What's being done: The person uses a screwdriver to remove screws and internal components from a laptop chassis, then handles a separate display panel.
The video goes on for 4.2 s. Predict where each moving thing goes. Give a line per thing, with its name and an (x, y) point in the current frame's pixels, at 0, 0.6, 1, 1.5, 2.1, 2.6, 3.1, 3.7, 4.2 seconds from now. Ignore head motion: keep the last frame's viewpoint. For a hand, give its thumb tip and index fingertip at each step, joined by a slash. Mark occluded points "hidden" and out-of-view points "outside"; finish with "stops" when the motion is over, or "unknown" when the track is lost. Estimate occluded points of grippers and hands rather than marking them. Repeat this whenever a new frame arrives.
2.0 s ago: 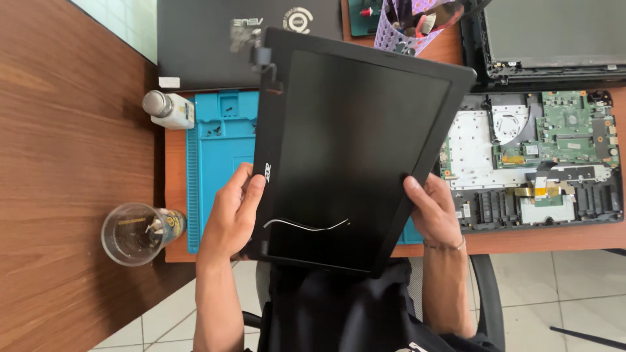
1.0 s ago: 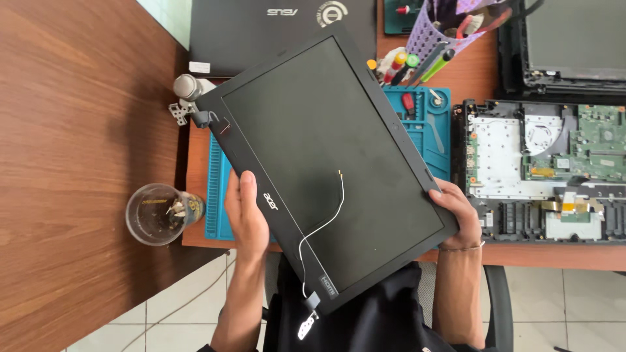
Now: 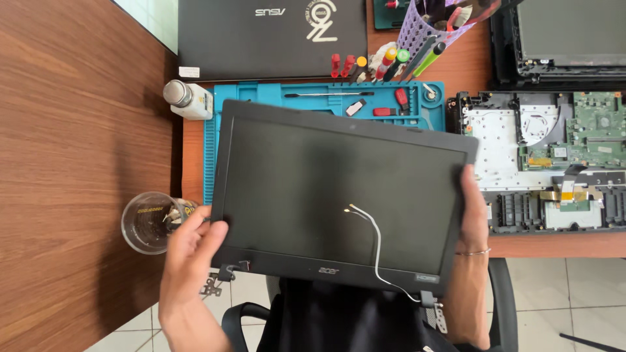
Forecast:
black Acer laptop display panel: (339, 198) (325, 183) (328, 174) (327, 166) stops
left hand: (214, 225)/(228, 210) (237, 206)/(238, 202) (241, 188)/(225, 182) (241, 177)/(230, 174) (240, 174)/(232, 172) (243, 174)/(235, 172) (248, 175)/(235, 161) (308, 227)/(305, 203) (325, 217)/(321, 189)
right hand: (468, 169)/(442, 162) (404, 171)/(419, 148) (403, 165)/(427, 141) (392, 173)/(420, 138) (392, 174)/(418, 142) (388, 178)/(419, 143) (380, 179)/(403, 141) (336, 220)/(331, 191) (368, 229)/(360, 199)

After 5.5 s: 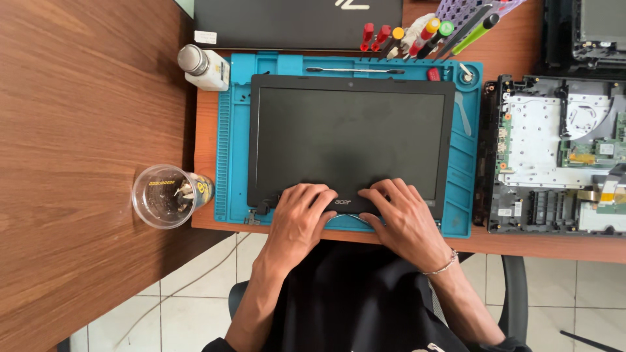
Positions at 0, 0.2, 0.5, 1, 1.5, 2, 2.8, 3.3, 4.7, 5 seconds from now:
left hand: (334, 211)/(334, 192) (332, 212)/(335, 188) (328, 208)/(334, 183) (313, 208)/(343, 185) (328, 197)/(334, 172) (276, 142)/(253, 117) (259, 128)/(247, 117) (258, 123)/(247, 112) (324, 198)/(331, 167) (325, 196)/(329, 173)
right hand: (363, 216)/(363, 190) (361, 216)/(365, 186) (363, 213)/(366, 187) (370, 215)/(368, 187) (373, 209)/(373, 180) (422, 151)/(458, 112) (433, 138)/(464, 103) (432, 135)/(460, 102) (362, 205)/(356, 170) (352, 203)/(357, 179)

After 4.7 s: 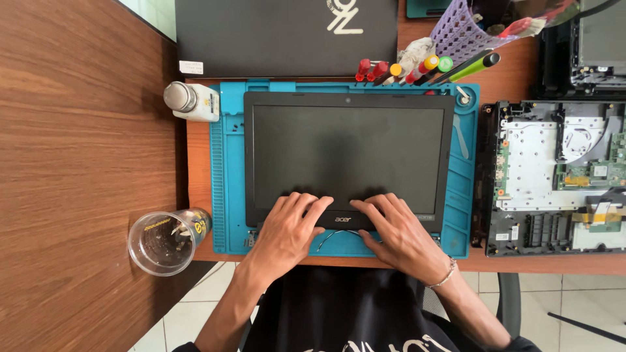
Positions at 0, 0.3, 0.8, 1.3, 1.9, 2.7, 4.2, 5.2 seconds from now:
left hand: (322, 227)/(328, 197) (323, 224)/(327, 203) (323, 225)/(325, 210) (335, 229)/(327, 209) (339, 229)/(330, 206) (342, 227)/(331, 207) (314, 227)/(301, 206) (303, 230)/(293, 207)
right hand: (361, 234)/(354, 200) (351, 232)/(355, 208) (351, 233)/(356, 211) (349, 233)/(356, 210) (348, 232)/(356, 209) (349, 231)/(355, 211) (333, 232)/(338, 211) (313, 235)/(313, 212)

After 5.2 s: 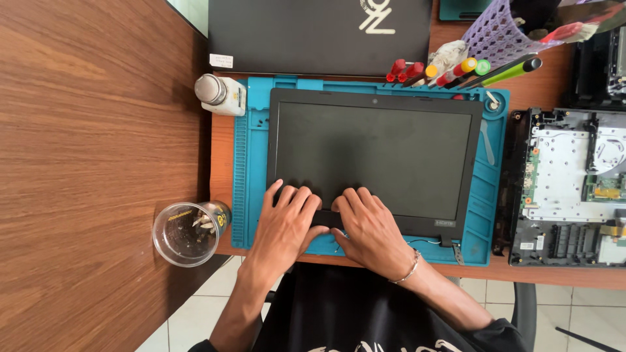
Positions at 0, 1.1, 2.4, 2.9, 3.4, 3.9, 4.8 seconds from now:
left hand: (325, 228)/(316, 204) (324, 228)/(313, 206) (306, 223)/(318, 192) (315, 229)/(323, 193) (317, 224)/(325, 188) (315, 224)/(325, 194) (327, 229)/(331, 192)
right hand: (334, 233)/(337, 211) (330, 231)/(334, 212) (323, 231)/(335, 209) (323, 229)/(335, 208) (325, 230)/(335, 208) (332, 233)/(341, 210) (369, 237)/(386, 214)

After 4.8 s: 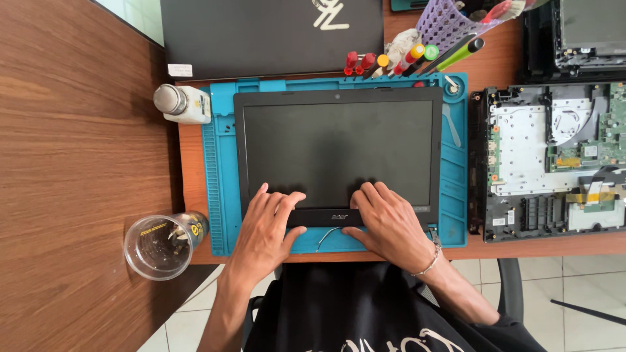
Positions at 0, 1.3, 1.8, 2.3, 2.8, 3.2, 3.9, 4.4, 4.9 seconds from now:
left hand: (304, 228)/(302, 191) (329, 229)/(320, 196) (316, 232)/(309, 196) (316, 232)/(308, 199) (316, 231)/(309, 199) (344, 228)/(347, 205) (369, 230)/(367, 201) stops
right hand: (346, 231)/(359, 206) (345, 231)/(358, 207) (345, 232)/(357, 209) (347, 233)/(358, 209) (376, 232)/(381, 208) (378, 230)/(382, 209) (381, 233)/(383, 210) (381, 233)/(387, 207) (381, 233)/(389, 208)

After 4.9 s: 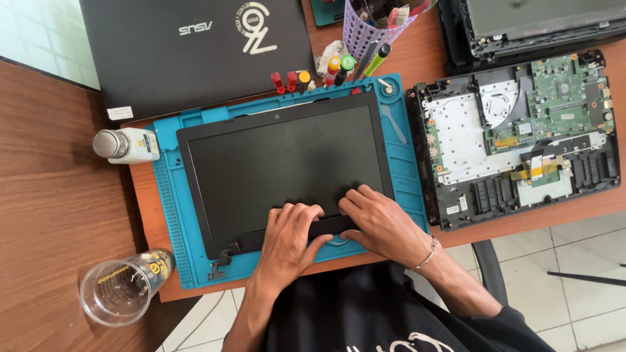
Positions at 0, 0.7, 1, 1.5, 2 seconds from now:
left hand: (332, 236)/(321, 212) (333, 237)/(324, 217) (336, 237)/(322, 218) (341, 236)/(328, 216) (351, 234)/(337, 211)
right hand: (345, 240)/(347, 214) (343, 240)/(346, 213) (347, 240)/(350, 215) (369, 230)/(361, 204) (370, 233)/(366, 206)

